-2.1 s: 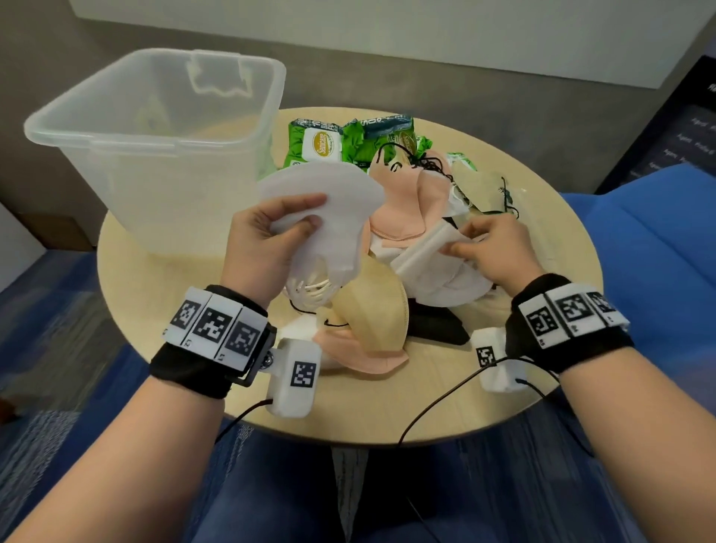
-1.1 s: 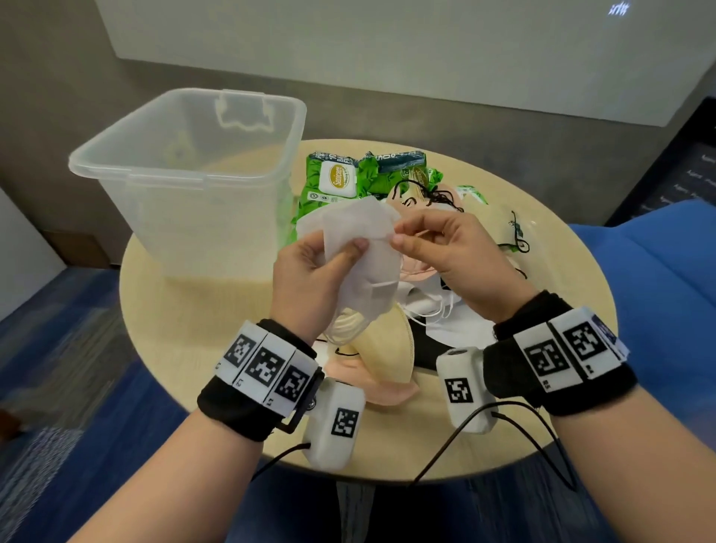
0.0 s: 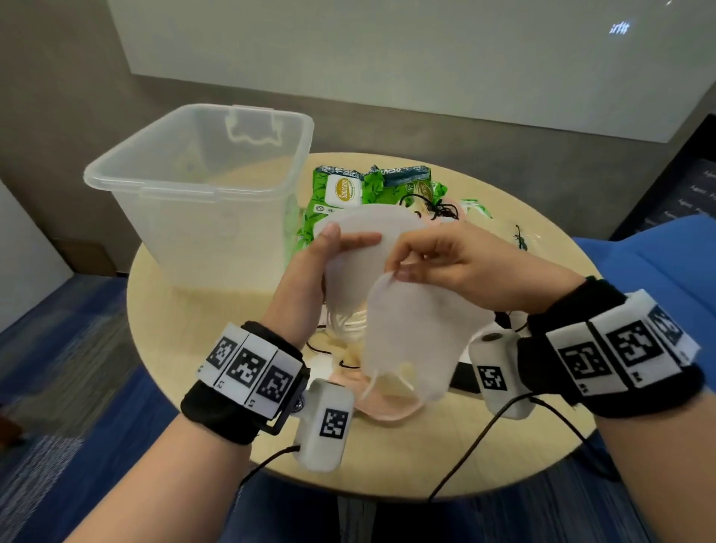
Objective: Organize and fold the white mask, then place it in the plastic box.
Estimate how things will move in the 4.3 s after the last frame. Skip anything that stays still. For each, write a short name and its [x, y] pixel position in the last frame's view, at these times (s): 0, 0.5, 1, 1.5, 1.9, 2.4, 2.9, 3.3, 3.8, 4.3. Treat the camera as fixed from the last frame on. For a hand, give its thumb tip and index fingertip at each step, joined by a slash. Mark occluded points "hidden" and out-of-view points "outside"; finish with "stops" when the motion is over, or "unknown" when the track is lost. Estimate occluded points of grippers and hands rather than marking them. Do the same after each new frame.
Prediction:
stack of white masks: [360, 246] [361, 281] [376, 268] [343, 273] [344, 273] [337, 273] [329, 263] [327, 258] [322, 224] [324, 234]
white folded mask: [416, 330] [394, 295] [383, 277] hidden hidden hidden hidden hidden hidden hidden
small bunch of white masks: [465, 339] [465, 339] [465, 339] [465, 339] [438, 332] [428, 320] [446, 266] [478, 169] [394, 219] [387, 243]
left hand: [336, 225]/[384, 240] [389, 270]/[350, 177] [373, 259]/[388, 246] [334, 272]/[348, 260] [333, 274]/[349, 265] [327, 274]/[344, 264] [321, 261]/[332, 245] [316, 255]/[328, 238] [347, 231]/[352, 232] [334, 205]/[364, 230]
right hand: [383, 274]/[386, 278] [364, 244]/[392, 206] [392, 242]/[391, 228] [447, 340]/[472, 303] [402, 297]/[446, 285] [420, 301]/[436, 302] [451, 239]/[458, 231] [486, 169]/[497, 149] [409, 258]/[406, 220] [418, 269]/[403, 240]

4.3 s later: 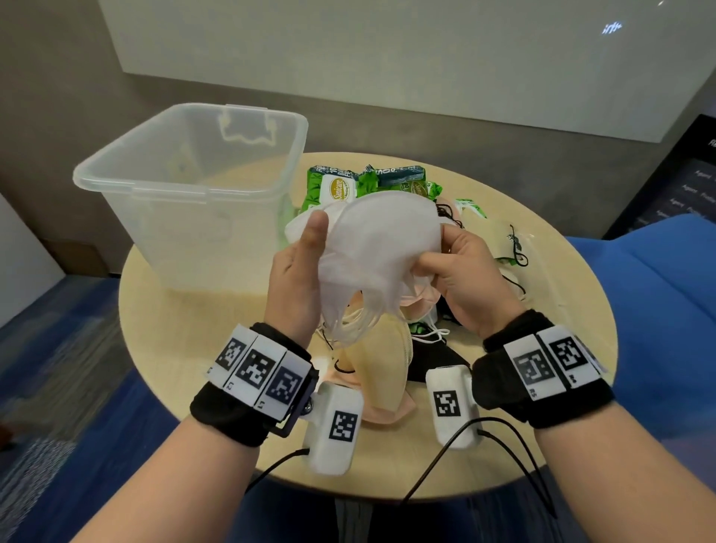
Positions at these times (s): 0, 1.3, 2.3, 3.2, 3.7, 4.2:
stack of white masks: [319, 235] [329, 245] [315, 224] [310, 219] [313, 237] [310, 215]
small bunch of white masks: [380, 246] [412, 231] [383, 229] [355, 216] [342, 220] [349, 219]
left hand: [328, 206]/[359, 230] [349, 253]/[318, 195] [353, 246]/[342, 223] [342, 235]/[349, 230] [282, 211]/[338, 229] [339, 245]/[351, 239]
right hand: [413, 270]/[398, 241] [493, 186]/[488, 163] [391, 246]/[434, 194] [360, 258]/[351, 239] [369, 234]/[368, 233] [350, 251]/[359, 258]

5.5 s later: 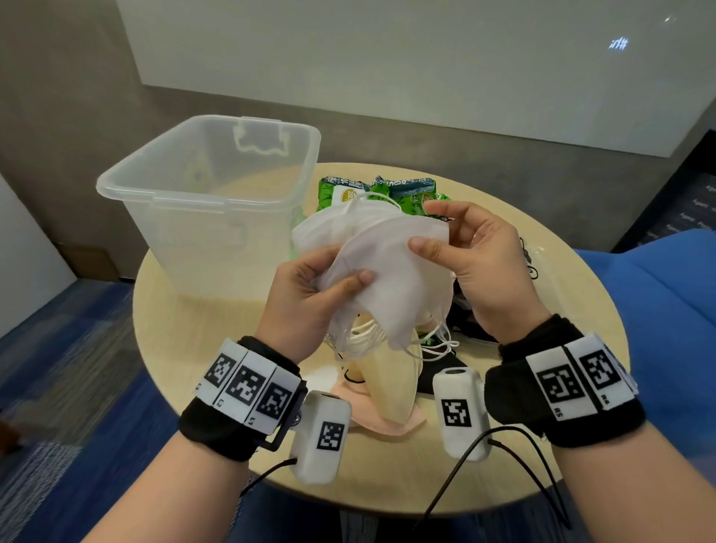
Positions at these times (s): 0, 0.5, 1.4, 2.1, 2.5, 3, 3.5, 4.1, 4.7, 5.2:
stack of white masks: [330, 237] [329, 236] [327, 242] [341, 255] [342, 252] [333, 242] [317, 253] [328, 261] [333, 253] [314, 254]
small bunch of white masks: [394, 272] [411, 275] [389, 267] [499, 232] [439, 281] [406, 301] [409, 282] [417, 334] [451, 266] [403, 253]
left hand: [370, 276]/[372, 248] [361, 267]/[359, 233] [365, 284]/[368, 243] [349, 267]/[349, 253] [349, 255]/[344, 221] [329, 240]/[336, 221] [294, 236]/[311, 232] [324, 226]/[351, 238] [335, 242]/[330, 257] [332, 256]/[332, 246]
right hand: [408, 244]/[421, 213] [457, 251]/[461, 245] [411, 230]/[421, 220] [525, 197]/[557, 173] [453, 247]/[436, 223] [369, 292]/[379, 259] [415, 259]/[411, 268] [423, 285]/[422, 305] [456, 236]/[455, 223] [443, 218]/[428, 176]

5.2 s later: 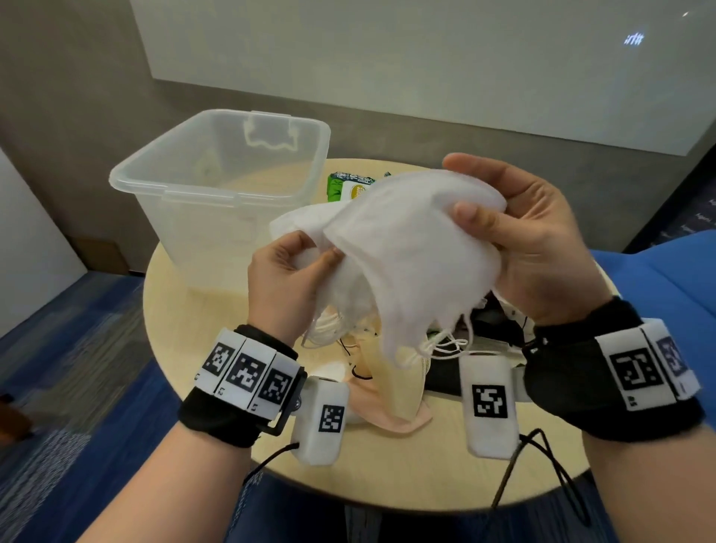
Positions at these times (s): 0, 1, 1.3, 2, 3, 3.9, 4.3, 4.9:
stack of white masks: [324, 249] [376, 254] [376, 255] [362, 258] [363, 271] [331, 244] [365, 266] [367, 266]
small bunch of white masks: [416, 249] [390, 254] [390, 255] [373, 261] [374, 277] [415, 290] [377, 278] hidden
left hand: [342, 251]/[342, 241] [346, 238]/[367, 248] [346, 234]/[364, 251] [341, 230]/[343, 267] [369, 254]/[353, 223] [318, 241]/[332, 218] [369, 242]/[375, 230] [370, 248]/[296, 188]
right hand: [458, 213]/[443, 170] [420, 211]/[436, 217] [416, 210]/[433, 216] [397, 237]/[379, 214] [375, 236]/[376, 211] [427, 229]/[416, 223] [387, 229]/[376, 221] [371, 239]/[394, 219]

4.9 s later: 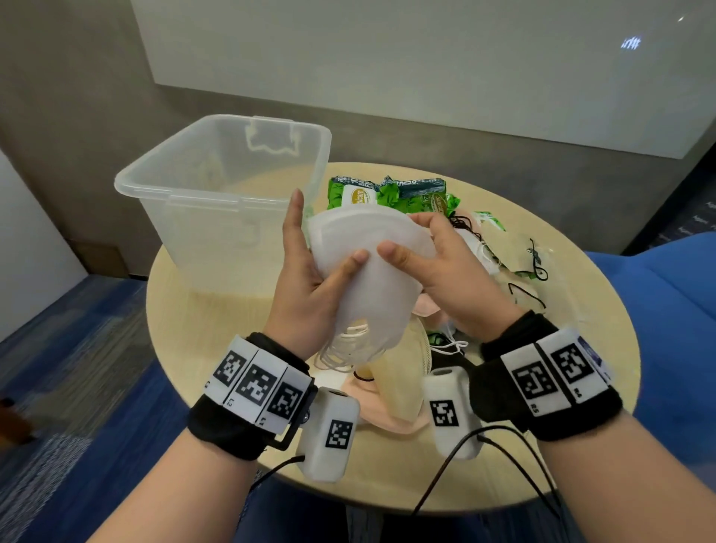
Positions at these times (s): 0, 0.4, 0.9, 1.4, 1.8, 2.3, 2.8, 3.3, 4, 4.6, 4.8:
stack of white masks: [369, 269] [369, 282] [368, 274] [374, 272] [374, 287] [373, 293] [373, 298] [372, 303] [356, 289] [366, 253] [357, 263]
left hand: [372, 251]/[299, 193] [361, 238]/[343, 232] [359, 244]/[339, 216] [347, 255]/[320, 214] [375, 278]/[360, 242] [372, 270]/[370, 256] [377, 269]/[356, 231] [380, 269]/[378, 235] [365, 268]/[370, 262] [367, 268]/[387, 256] [348, 263]/[365, 245]
right hand: [373, 242]/[395, 223] [362, 254]/[378, 242] [389, 235]/[410, 235] [376, 277]/[373, 270] [371, 294]/[370, 288] [377, 270]/[416, 283] [379, 253]/[395, 257] [368, 251]/[374, 256] [360, 289]/[366, 282] [376, 270]/[368, 259] [405, 274]/[399, 270]

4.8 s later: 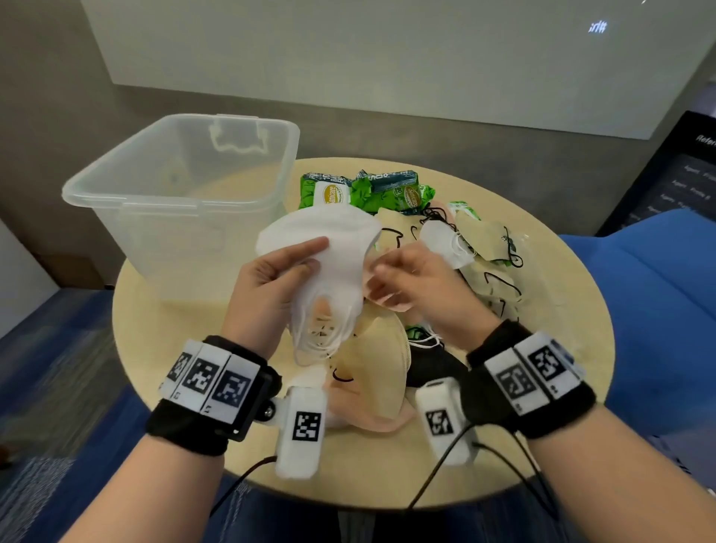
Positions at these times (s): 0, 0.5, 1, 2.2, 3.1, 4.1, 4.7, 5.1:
stack of white masks: [324, 263] [336, 257] [298, 237] [197, 268] [250, 247] [296, 230] [285, 225] [287, 238]
white folded mask: [445, 242] [441, 246] [447, 210] [294, 266] [326, 227] [334, 258] [325, 253] [321, 238]
left hand: [316, 264]/[332, 245] [330, 260]/[339, 237] [295, 245]/[305, 220] [195, 278]/[195, 251] [263, 244]/[264, 233] [334, 249]/[327, 253] [317, 241]/[317, 242] [297, 234]/[315, 243]
right hand: [376, 271]/[370, 268] [449, 271]/[441, 241] [452, 206]/[453, 226] [286, 292]/[284, 278] [356, 222]/[333, 206] [361, 241]/[354, 251] [325, 252]/[332, 216] [328, 239]/[351, 232]

